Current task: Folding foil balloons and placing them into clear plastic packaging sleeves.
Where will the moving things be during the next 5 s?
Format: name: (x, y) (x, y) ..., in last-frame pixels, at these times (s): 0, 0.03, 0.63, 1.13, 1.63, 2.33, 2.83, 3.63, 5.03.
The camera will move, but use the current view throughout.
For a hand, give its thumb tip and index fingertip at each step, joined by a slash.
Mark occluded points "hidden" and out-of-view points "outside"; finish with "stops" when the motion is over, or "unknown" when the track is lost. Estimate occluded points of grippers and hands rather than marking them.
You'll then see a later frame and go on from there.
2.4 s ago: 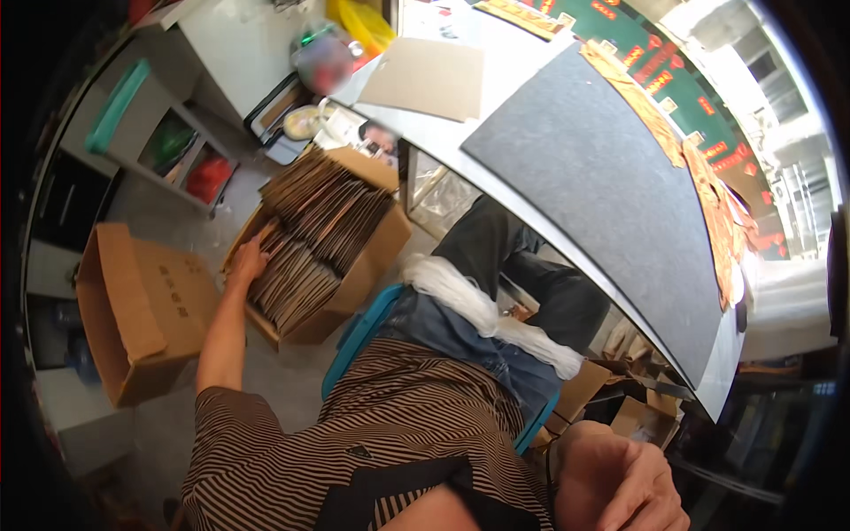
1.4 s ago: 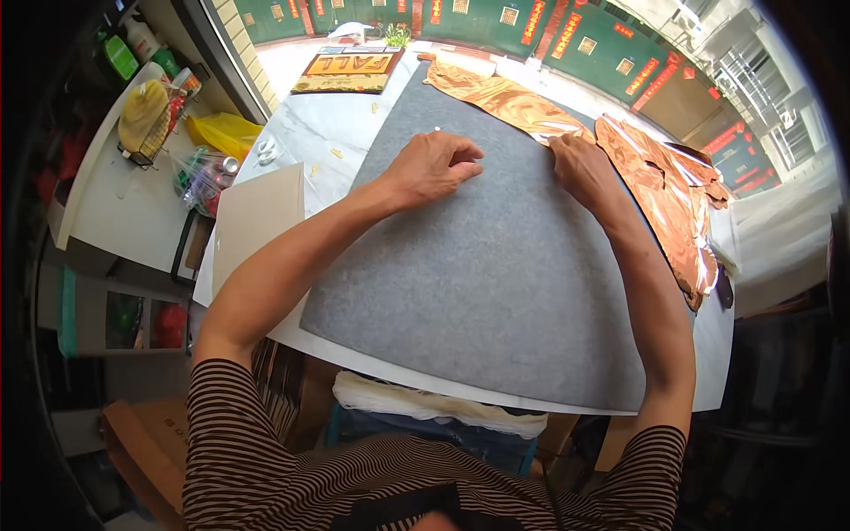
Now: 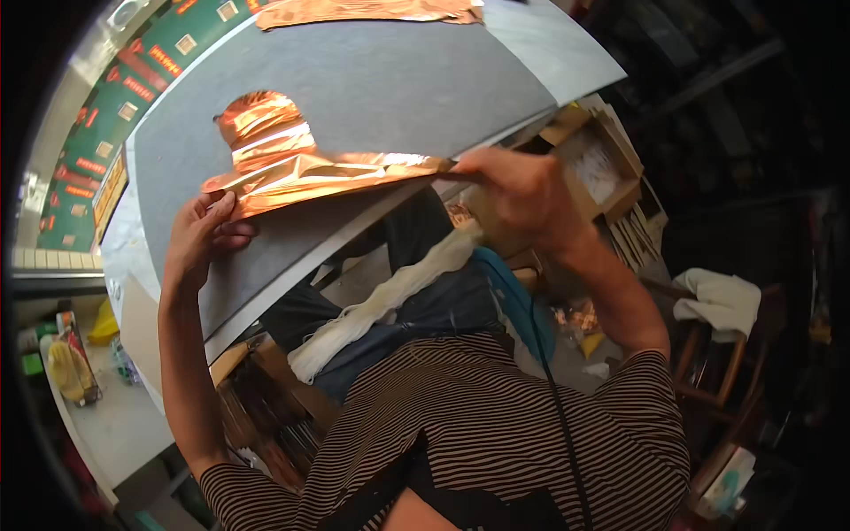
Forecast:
copper foil balloon: (305, 173) (327, 167) (722, 249) (628, 347) (572, 368) (554, 364) (557, 364) (565, 364) (565, 364)
left hand: (230, 189)/(241, 195) (239, 186)/(249, 190) (249, 184)/(255, 179) (250, 185)/(254, 180) (239, 251)/(244, 234) (215, 354)/(214, 329) (237, 349)/(237, 329) (255, 289)/(260, 273) (231, 262)/(232, 247)
right hand: (476, 178)/(463, 175) (516, 165)/(502, 157) (726, 286)/(727, 281) (617, 362)/(623, 357) (592, 341)/(590, 342) (558, 323)/(560, 329) (610, 275)/(618, 275) (584, 247)/(586, 253) (592, 305)/(587, 313)

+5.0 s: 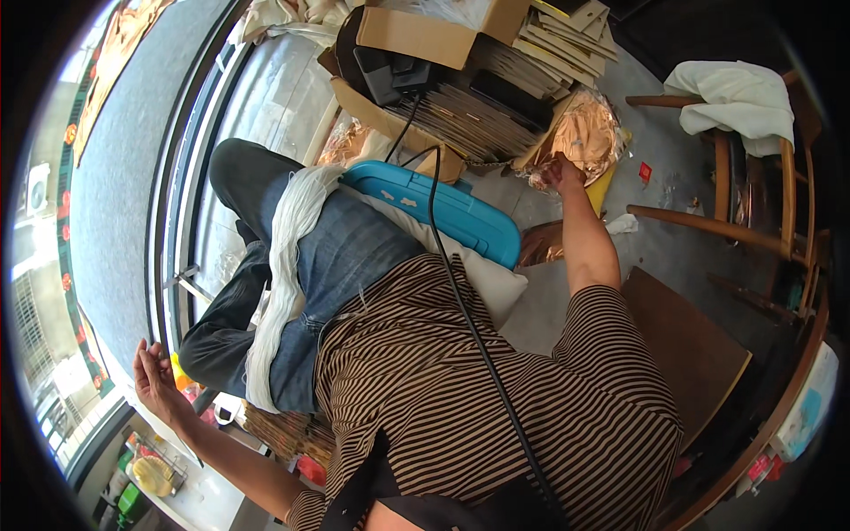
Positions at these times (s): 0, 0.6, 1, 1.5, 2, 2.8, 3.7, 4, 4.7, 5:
copper foil balloon: (584, 135) (563, 145) (653, 125) (93, 258) (98, 312) (90, 308) (79, 334) (79, 336) (87, 328) (91, 326)
clear plastic packaging sleeve: (582, 141) (562, 151) (650, 124) (147, 198) (148, 252) (149, 236) (126, 295) (128, 298) (128, 287) (131, 287)
left hand: (141, 352)/(142, 338) (134, 366)/(133, 352) (153, 312)/(156, 288) (66, 268)/(84, 227) (90, 319)/(96, 302) (88, 310)/(85, 291) (111, 234)/(87, 236) (93, 244)/(97, 241) (122, 253)/(118, 246) (122, 252)/(118, 244)
right hand: (558, 149)/(559, 161) (574, 170)/(573, 178) (694, 133)/(688, 122) (127, 97)/(124, 101) (124, 188)/(131, 180) (71, 224)/(70, 201) (95, 208)/(101, 196) (93, 213)/(97, 196) (113, 198)/(110, 189) (113, 195)/(117, 186)

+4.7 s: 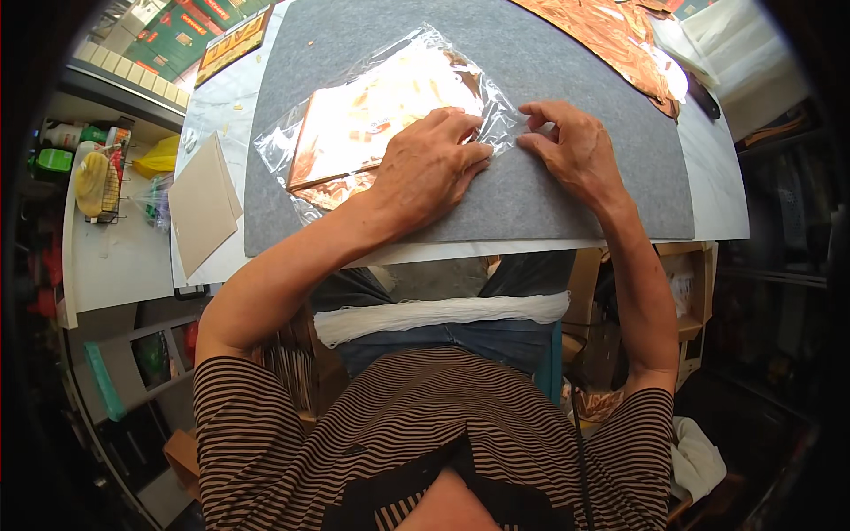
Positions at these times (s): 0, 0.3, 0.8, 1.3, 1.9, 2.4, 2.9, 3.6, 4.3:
copper foil balloon: (379, 126) (378, 129) (379, 122) (381, 124) (384, 128) (394, 136) (403, 137) (404, 136) (408, 130)
clear plastic packaging sleeve: (385, 130) (384, 133) (380, 126) (381, 130) (382, 131) (396, 145) (408, 147) (412, 145) (414, 139)
left hand: (482, 165)/(485, 151) (483, 164)/(486, 151) (484, 174)/(488, 158) (476, 179)/(479, 171) (481, 179)/(486, 165) (416, 45)/(401, 29) (420, 46)/(416, 47) (433, 32)/(425, 47) (439, 31)/(427, 44)
right hand: (530, 128)/(531, 113) (530, 124)/(529, 117) (530, 114)/(553, 125) (525, 118)/(532, 110) (525, 125)/(522, 117) (524, 88)/(517, 72) (454, 38)/(445, 30) (469, 31)/(467, 21) (455, 39)/(465, 43)

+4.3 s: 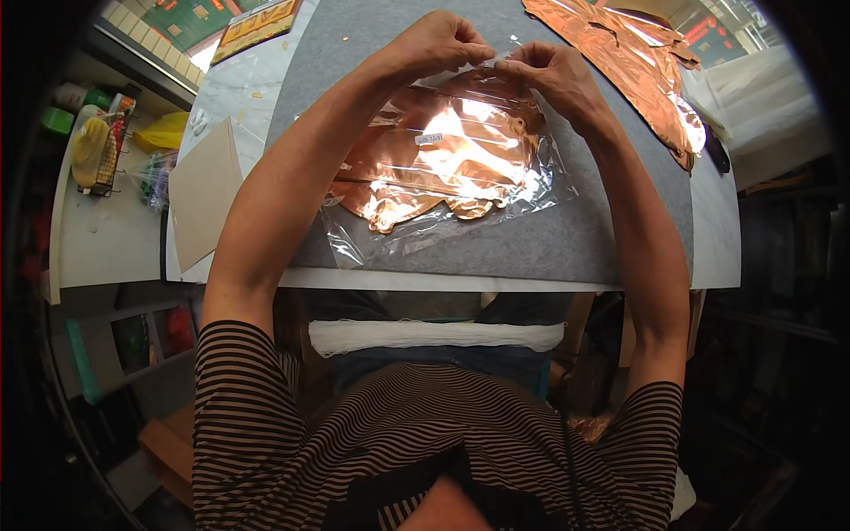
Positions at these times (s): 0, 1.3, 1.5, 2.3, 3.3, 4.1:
copper foil balloon: (436, 149) (441, 152) (430, 168) (412, 189) (452, 153) (475, 169)
clear plastic packaging sleeve: (441, 159) (450, 160) (439, 172) (411, 175) (434, 139) (482, 171)
left hand: (484, 53)/(469, 63) (507, 44)/(504, 51) (492, 43)/(505, 50) outside/(417, 45) (428, 23)/(379, 65) (410, 213)/(405, 205)
right hand: (501, 65)/(508, 70) (516, 54)/(515, 53) (513, 48)/(505, 55) (466, 55)/(483, 66) (550, 39)/(546, 64) (584, 223)/(582, 220)

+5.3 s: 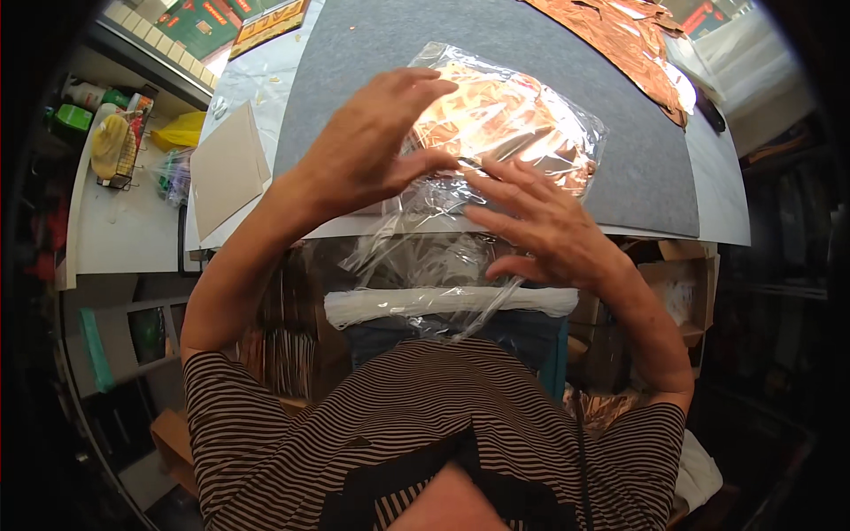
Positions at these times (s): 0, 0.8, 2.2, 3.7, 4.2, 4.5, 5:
copper foil balloon: (498, 126) (485, 103) (453, 116) (471, 126) (471, 124) (471, 124) (510, 153)
clear plastic packaging sleeve: (471, 179) (485, 146) (476, 178) (476, 164) (490, 165) (500, 164) (482, 157)
left hand: (444, 146)/(446, 96) (457, 111)/(414, 109) (500, 221)/(478, 219) (419, 105)/(394, 79) (421, 131)/(399, 113) (420, 128)/(399, 110) (365, 87)/(354, 92)
right hand: (497, 264)/(475, 203) (477, 347)/(474, 340) (539, 262)/(551, 242) (553, 187)/(548, 163) (498, 174)/(504, 170) (482, 173)/(498, 187) (584, 175)/(576, 159)

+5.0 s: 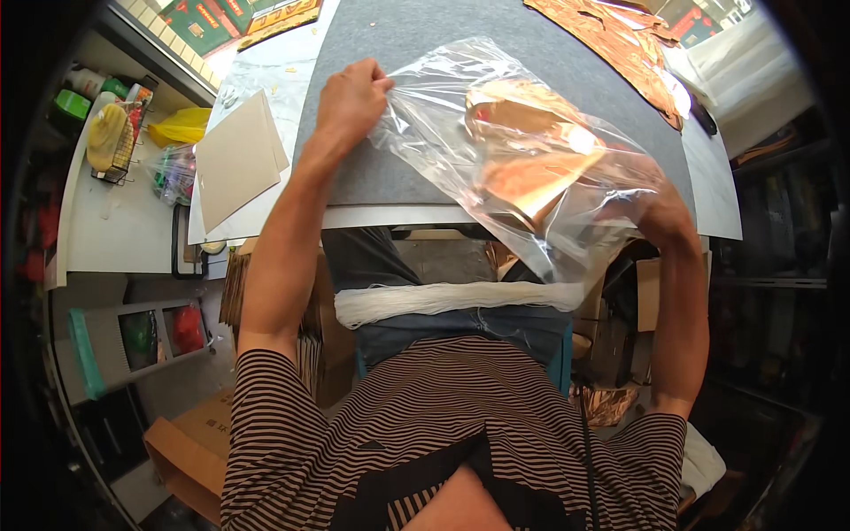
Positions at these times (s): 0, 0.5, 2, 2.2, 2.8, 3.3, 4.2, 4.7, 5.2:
copper foil balloon: (534, 149) (667, 165) (562, 12) (508, 11) (505, 106) (515, 110) (543, 92) (592, 133) outside
clear plastic packaging sleeve: (507, 153) (413, 86) (468, 80) stops
left hand: (391, 80)/(377, 85) (288, 77)/(277, 78) outside outside (426, 43)/(425, 51) (446, 52)/(442, 55) (468, 35)/(460, 30) (530, 86)/(520, 91) outside
right hand: (604, 170)/(594, 156) (726, 157)/(709, 148) (631, 104)/(630, 121) (621, 88)/(628, 103) (621, 147)/(628, 155) (627, 139)/(620, 143) (676, 131)/(668, 131) (728, 202)/(720, 195) outside

